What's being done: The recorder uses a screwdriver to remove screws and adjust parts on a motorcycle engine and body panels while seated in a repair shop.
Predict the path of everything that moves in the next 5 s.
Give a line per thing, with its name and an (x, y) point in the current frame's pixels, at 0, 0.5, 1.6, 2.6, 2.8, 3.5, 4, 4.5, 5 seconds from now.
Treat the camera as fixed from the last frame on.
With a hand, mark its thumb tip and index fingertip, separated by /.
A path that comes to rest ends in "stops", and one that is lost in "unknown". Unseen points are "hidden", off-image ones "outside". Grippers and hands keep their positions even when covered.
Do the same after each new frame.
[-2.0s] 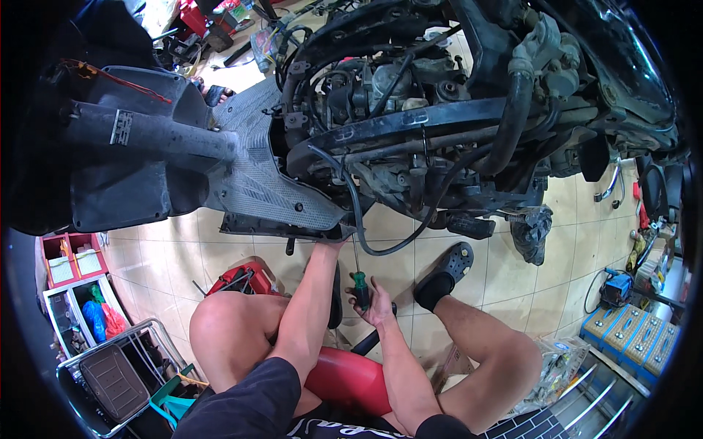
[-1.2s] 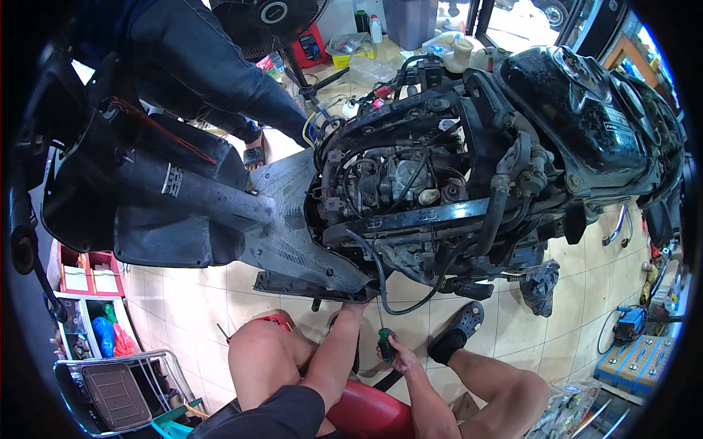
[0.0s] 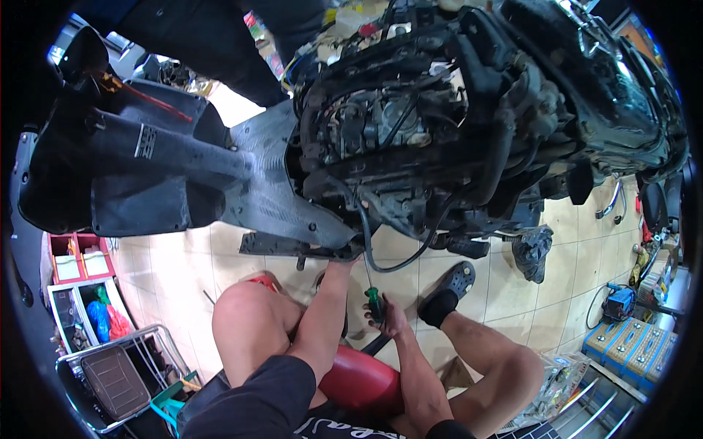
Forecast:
green-handled screwdriver: (372, 293) (374, 293) (366, 293) (397, 280) (396, 284) (384, 274) stops
dark plastic side panel: (301, 248) (302, 250) (306, 251) (311, 251) (310, 251) (313, 246) (301, 235) (295, 251) (312, 278)
left hand: (345, 225)/(350, 222) (342, 227)/(348, 224) (338, 229)/(345, 225) (341, 221)/(352, 215) (341, 220)/(353, 213) (337, 247)/(337, 251) (312, 252)/(335, 252) (316, 253)/(329, 255) (352, 301)/(356, 303)
right hand: (385, 294)/(369, 295) (383, 295)/(370, 295) (371, 301)/(366, 295) (402, 290)/(408, 290) (399, 295)/(405, 293) (389, 270)/(390, 268) (392, 269)/(389, 261) (348, 255)/(351, 251) (363, 280)/(359, 271)

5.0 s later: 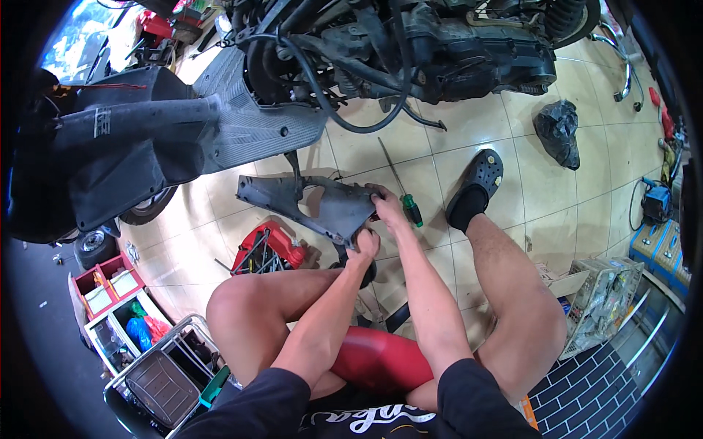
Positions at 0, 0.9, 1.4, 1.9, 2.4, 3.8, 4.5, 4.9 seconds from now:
green-handled screwdriver: (401, 185) (401, 185) (401, 185) (401, 185) (408, 201) (401, 186) (382, 196) (390, 200)
dark plastic side panel: (314, 204) (315, 216) (309, 210) (286, 202) stops
left hand: (370, 223)/(376, 226) (336, 217)/(334, 210) (332, 206)/(331, 199) (327, 149)/(320, 145) (326, 147)/(319, 144) (364, 169)/(364, 176) (340, 182)/(342, 182) (321, 182)/(324, 180)
right hand: (372, 193)/(366, 185) (358, 213)/(358, 216) (358, 213)/(356, 216) (399, 187)/(408, 175) (407, 221)/(420, 212) (403, 203)/(410, 208) (390, 209)/(415, 207) (388, 236)/(412, 222)

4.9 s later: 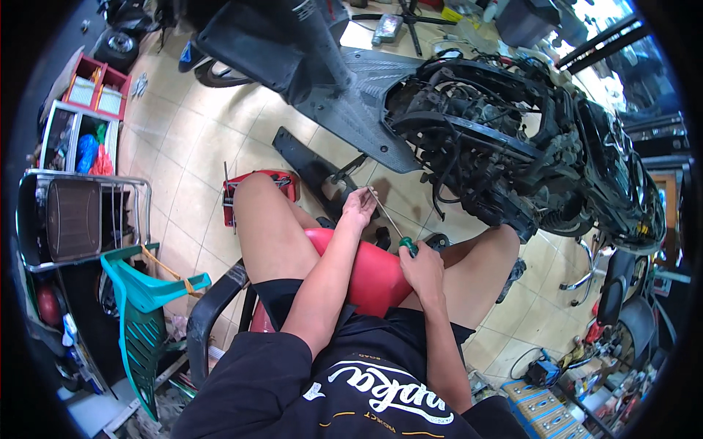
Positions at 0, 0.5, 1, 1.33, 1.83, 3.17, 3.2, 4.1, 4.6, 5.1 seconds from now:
green-handled screwdriver: (399, 233) (389, 236) (375, 236) (369, 234) (378, 240) (421, 266) (422, 267) (422, 266) (422, 266) (442, 275)
left hand: (363, 188)/(366, 189) (370, 186)/(368, 178) (368, 183)/(365, 176) (366, 184)/(362, 175) (368, 178)/(363, 172) (403, 168)/(408, 162) (403, 168)/(409, 163) (405, 170)/(410, 164) (405, 173)/(408, 166) (431, 180)/(437, 178)
right hand: (406, 248)/(414, 251) (376, 265)/(400, 269) (274, 423)/(280, 404) (297, 434)/(302, 413) (390, 303)/(403, 285) (431, 317)/(437, 302) (431, 318)/(438, 302) (429, 314)/(436, 299) (427, 313)/(437, 298) (443, 319)/(458, 305)

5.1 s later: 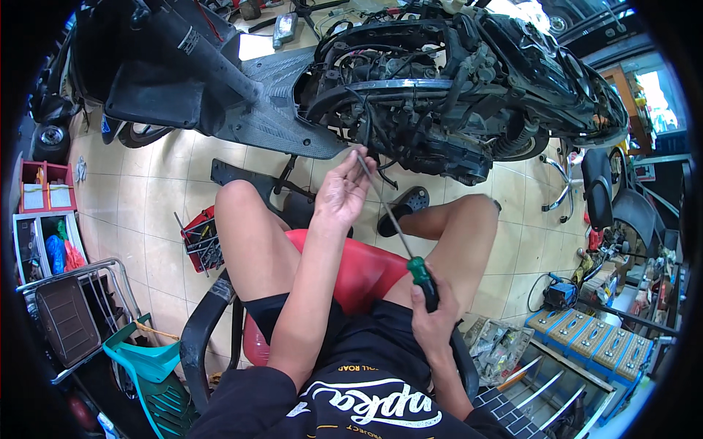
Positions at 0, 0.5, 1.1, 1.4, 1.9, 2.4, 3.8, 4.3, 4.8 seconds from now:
green-handled screwdriver: (403, 241) (475, 176) (477, 148) (480, 135) (482, 119) (483, 114) (473, 101) stops
left hand: (352, 152)/(359, 149) (397, 127)/(407, 127) (394, 128)/(400, 124) (393, 130)/(401, 127) (392, 133)/(400, 129) (393, 130)/(402, 131) (411, 117)/(416, 120) (414, 113)/(420, 112) (421, 113)/(425, 109)
right hand: (417, 285)/(428, 266) (503, 212)/(508, 184) (510, 168)/(505, 139) (516, 145)/(508, 116) (520, 127)/(510, 95) (521, 120)/(511, 91) (512, 103)/(507, 78) (517, 97)/(503, 75) (511, 107)/(500, 80)

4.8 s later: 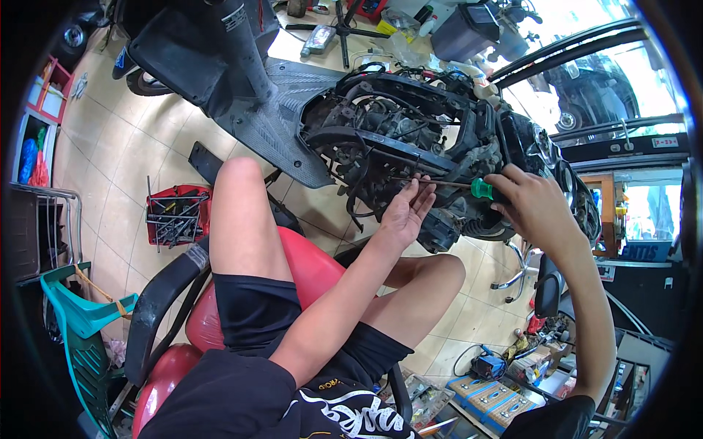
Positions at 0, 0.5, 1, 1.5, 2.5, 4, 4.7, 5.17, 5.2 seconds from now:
right hand: (497, 209)/(498, 183) (489, 207)/(493, 182) (495, 216)/(496, 188) (491, 208)/(499, 185) (489, 208)/(497, 186) (483, 197)/(493, 181) (482, 213)/(491, 181) stops

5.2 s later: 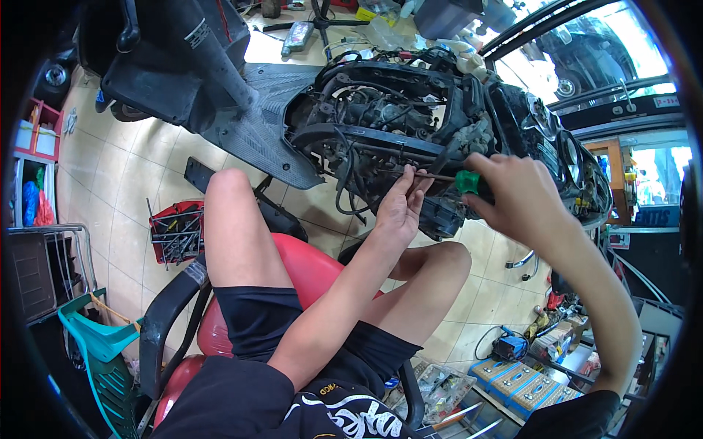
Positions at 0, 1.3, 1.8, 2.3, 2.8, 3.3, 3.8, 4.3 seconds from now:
green-handled screwdriver: (451, 179) (458, 276) (426, 311) (372, 359) (289, 413) (293, 247) (298, 254) (316, 259)
left hand: (405, 167)/(413, 169) (310, 181)/(323, 178) (176, 194)/(188, 180) (127, 265)/(132, 246) (111, 328)/(109, 314) (79, 346)/(74, 333) (138, 324)/(135, 315) (145, 299)/(139, 286)
right hand: (469, 197)/(483, 174) (467, 300)/(445, 301) outside outside (325, 429)/(357, 406) (307, 259)/(303, 271) (304, 259)/(305, 271) (321, 273)/(332, 277)

